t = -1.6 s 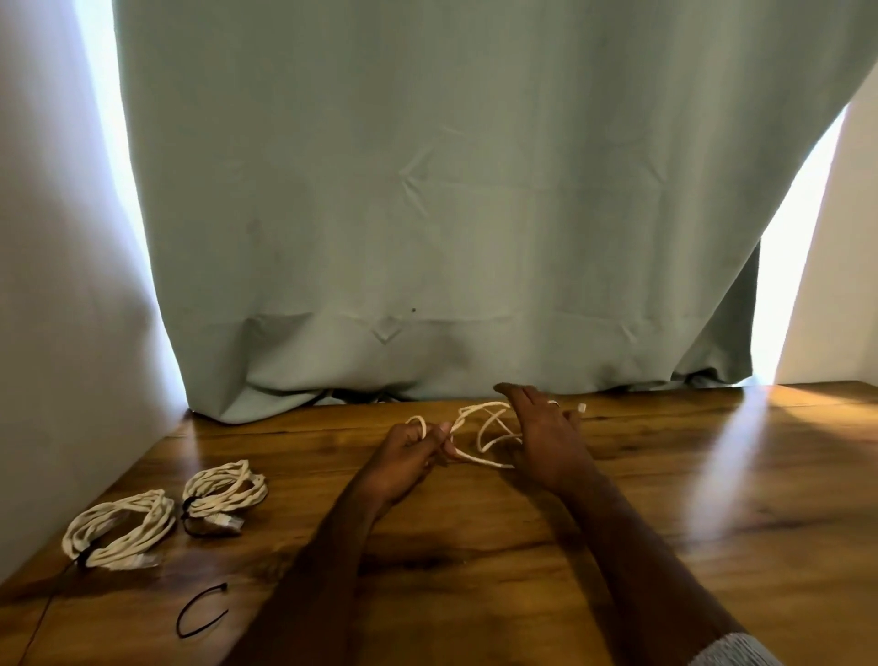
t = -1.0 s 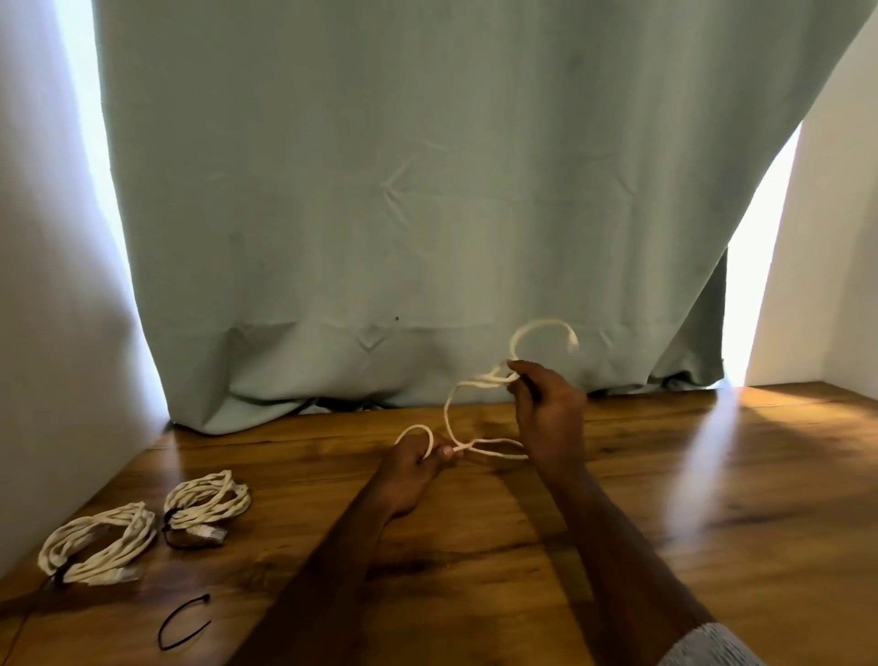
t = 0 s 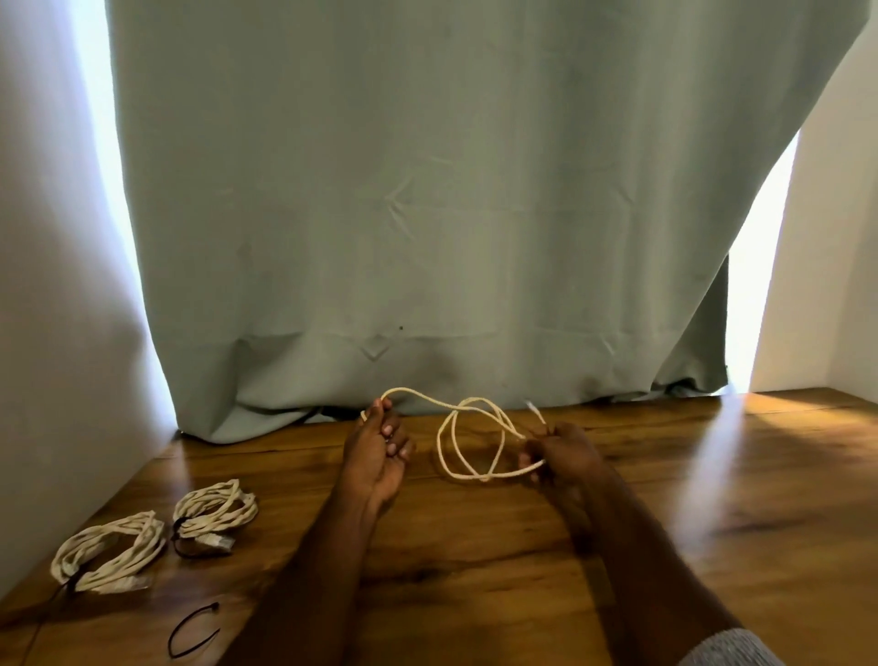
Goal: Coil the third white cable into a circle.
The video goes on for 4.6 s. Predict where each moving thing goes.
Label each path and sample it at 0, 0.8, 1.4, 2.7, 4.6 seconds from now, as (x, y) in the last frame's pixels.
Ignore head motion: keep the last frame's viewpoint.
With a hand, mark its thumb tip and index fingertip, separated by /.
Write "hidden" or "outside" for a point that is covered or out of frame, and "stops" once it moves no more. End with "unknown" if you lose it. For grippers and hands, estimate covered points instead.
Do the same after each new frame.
white cable: (473, 431) (504, 517) (526, 511) (480, 538) (469, 428)
left hand: (382, 401)/(394, 406) (425, 405)/(446, 439) (453, 423)/(468, 443) (398, 395)/(396, 384) (488, 469)/(486, 457)
right hand: (523, 450)/(526, 446) (457, 432)/(439, 419) (465, 420)/(447, 419) (455, 509)/(439, 484) (456, 412)/(465, 429)

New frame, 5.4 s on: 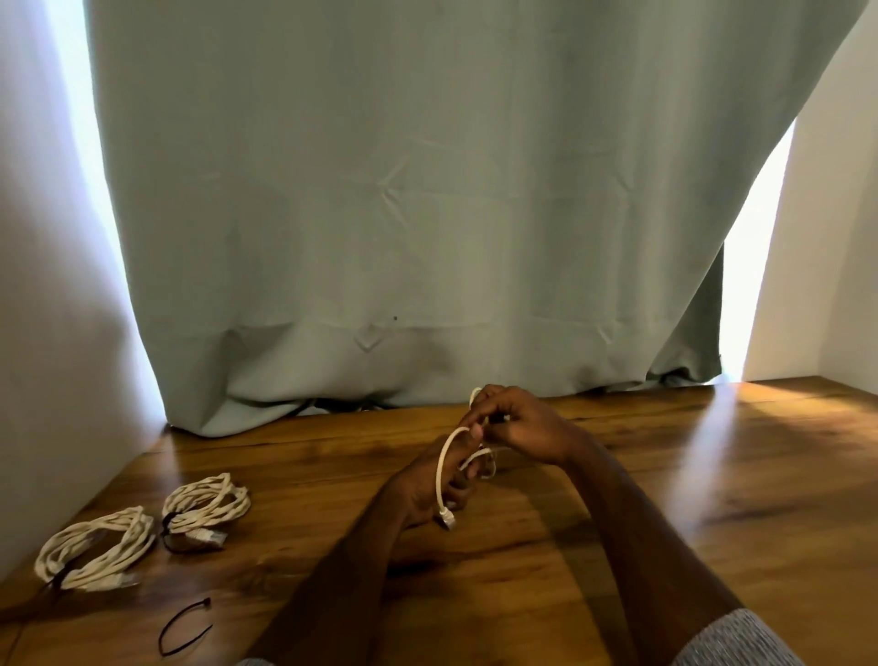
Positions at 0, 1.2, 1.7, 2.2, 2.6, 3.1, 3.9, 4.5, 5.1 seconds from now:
white cable: (460, 453) (489, 430) (489, 461) (497, 462) (482, 460) (488, 457) (480, 455) (478, 457) (464, 473)
left hand: (488, 423)/(471, 472) (447, 390)/(452, 423) (457, 388)/(457, 425) (458, 401)/(465, 420) (443, 391)/(456, 414) (451, 391)/(462, 425) (439, 385)/(449, 410) (433, 381)/(441, 409) (406, 359)/(424, 351)
right hand: (477, 428)/(459, 426) (490, 381)/(482, 389) (489, 404)/(468, 407) (476, 387)/(471, 393) (471, 382)/(468, 397) (480, 393)/(474, 399) (468, 377)/(449, 399) (473, 387)/(458, 400) (457, 486)/(443, 481)

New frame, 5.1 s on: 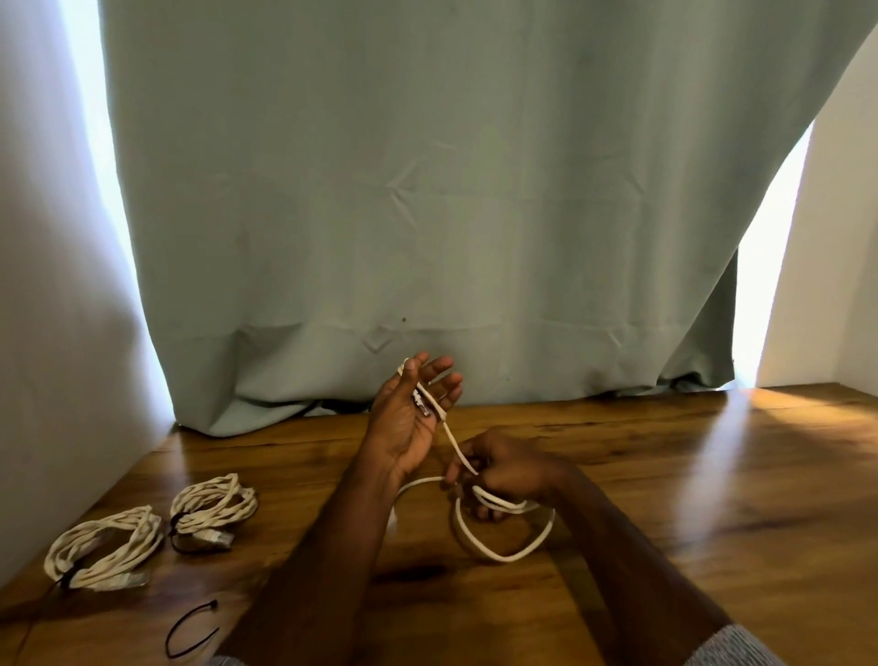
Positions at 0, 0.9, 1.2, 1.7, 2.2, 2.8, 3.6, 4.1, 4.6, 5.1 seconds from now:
white cable: (473, 478) (429, 447) (415, 452) (477, 426) (521, 458) (481, 459) (464, 452) (469, 445) (473, 446) (479, 444)
left hand: (415, 361)/(433, 353) (429, 429)/(418, 425) (409, 425)/(407, 433) (466, 429)/(467, 456) (527, 454)/(516, 495) (455, 394)/(465, 442) (455, 396)/(456, 436) (455, 397)/(461, 430) (458, 396)/(494, 433) (460, 400)/(463, 427)
right hand: (465, 490)/(452, 485) (508, 397)/(479, 424) (456, 422)/(466, 429) (465, 436)/(464, 448) (509, 409)/(510, 427) (477, 418)/(474, 421) (464, 390)/(473, 431) (471, 383)/(461, 424) (473, 391)/(481, 430) (489, 400)/(475, 411)

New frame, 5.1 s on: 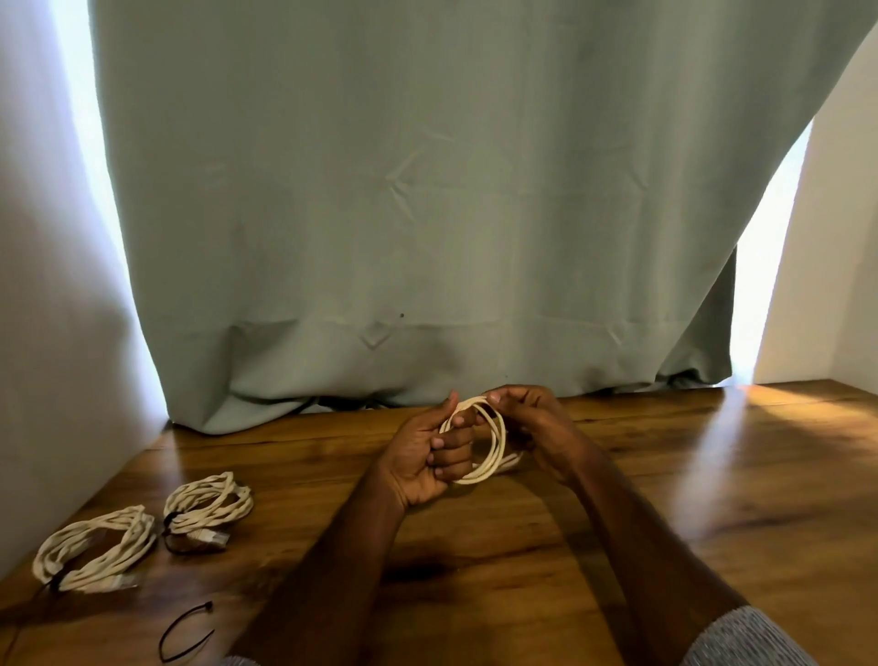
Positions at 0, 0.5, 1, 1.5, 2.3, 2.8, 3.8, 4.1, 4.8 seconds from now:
white cable: (479, 441) (463, 440) (446, 412) (443, 382) (446, 436) (422, 465) (481, 446) (464, 438) (468, 446)
left hand: (459, 397)/(463, 424) (442, 384)/(460, 408) (413, 364)/(461, 365) (408, 333)/(432, 322) (439, 397)/(440, 389) (395, 402)/(406, 416) (475, 414)/(480, 433) (448, 381)/(467, 424) (454, 389)/(456, 428)
right hand: (489, 397)/(474, 408) (472, 392)/(456, 404) (472, 406)/(463, 404) (462, 427)/(456, 430) (457, 443)/(436, 478) (476, 492)/(458, 479) (506, 403)/(490, 427) (482, 406)/(478, 420) (483, 381)/(479, 431)

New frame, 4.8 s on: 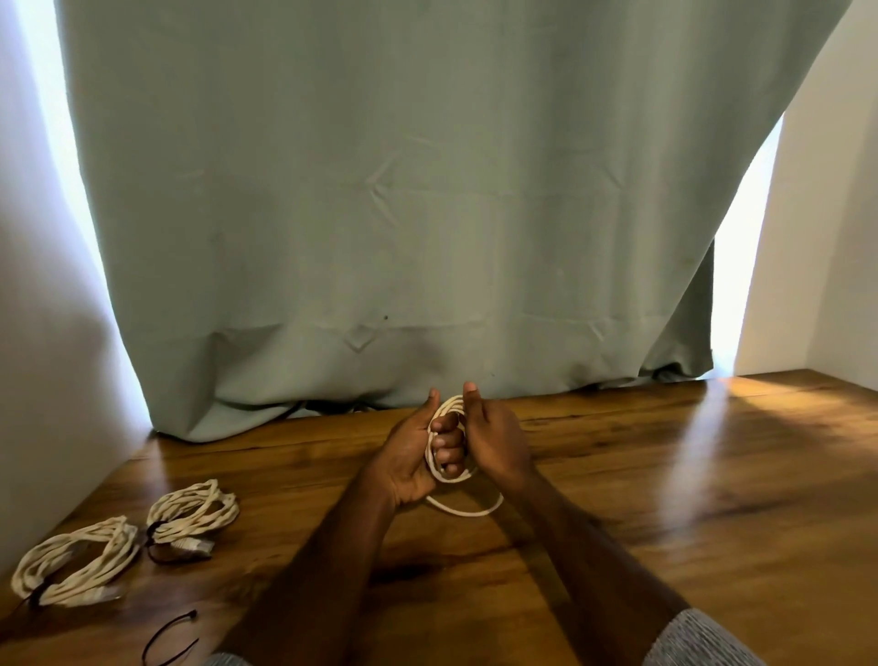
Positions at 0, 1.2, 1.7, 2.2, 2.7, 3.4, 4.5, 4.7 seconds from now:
white cable: (453, 446) (474, 449) (438, 410) (410, 424) (437, 412) (457, 448) (464, 455) (456, 457)
left hand: (438, 390)/(440, 429) (461, 391)/(457, 426) (407, 363)/(451, 367) (404, 376)/(406, 385) (453, 408)/(452, 428) (438, 396)/(440, 438) (449, 403)/(439, 445) (441, 401)/(438, 444)
right hand: (466, 381)/(463, 430) (469, 386)/(468, 418) (463, 426)/(453, 430) (446, 427)/(429, 464) (455, 397)/(442, 422) (453, 422)/(458, 413) (455, 409)/(451, 410) (452, 411)/(447, 415)

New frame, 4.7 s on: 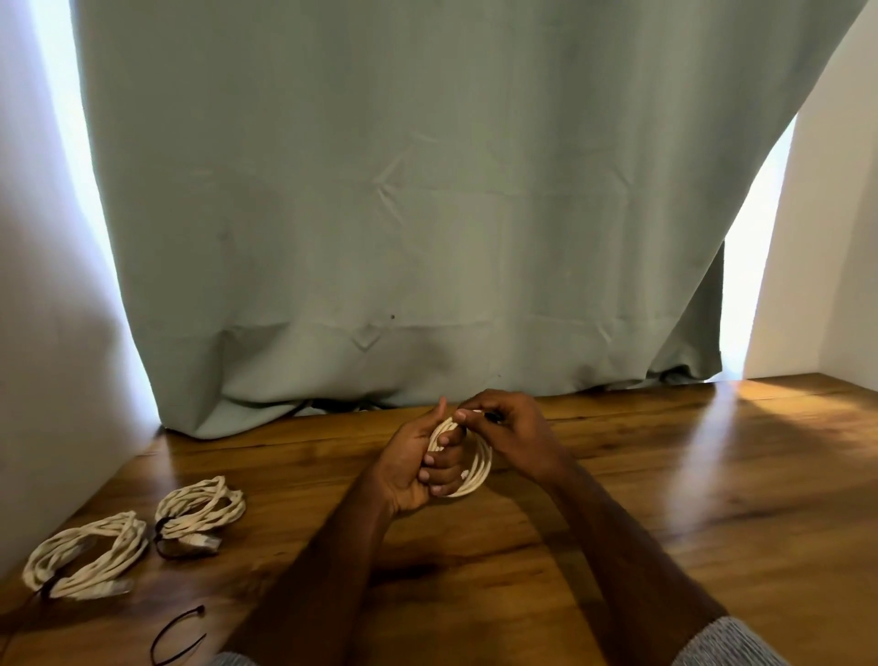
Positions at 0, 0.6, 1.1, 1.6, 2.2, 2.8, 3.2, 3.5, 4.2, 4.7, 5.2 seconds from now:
white cable: (462, 457) (457, 442) (461, 455) (450, 444) (455, 451) (452, 404) (430, 394) (417, 394) (444, 408) (456, 440) (467, 444)
left hand: (447, 401)/(444, 444) (443, 400)/(441, 430) (452, 404)/(448, 444) (438, 392)/(441, 432) (450, 404)/(443, 434) (425, 380)/(435, 390) (414, 376)/(424, 376) (404, 373)/(428, 371) (433, 402)/(454, 408) (437, 389)/(466, 427) (455, 401)/(472, 427)
right hand: (458, 411)/(453, 414) (467, 430)/(461, 410) (462, 408)/(467, 412) (455, 392)/(447, 421) (465, 405)/(453, 426) (496, 395)/(488, 393) (457, 437)/(442, 458) (437, 453)/(424, 446) (440, 436)/(444, 431) (479, 383)/(463, 418) (481, 407)/(455, 418)

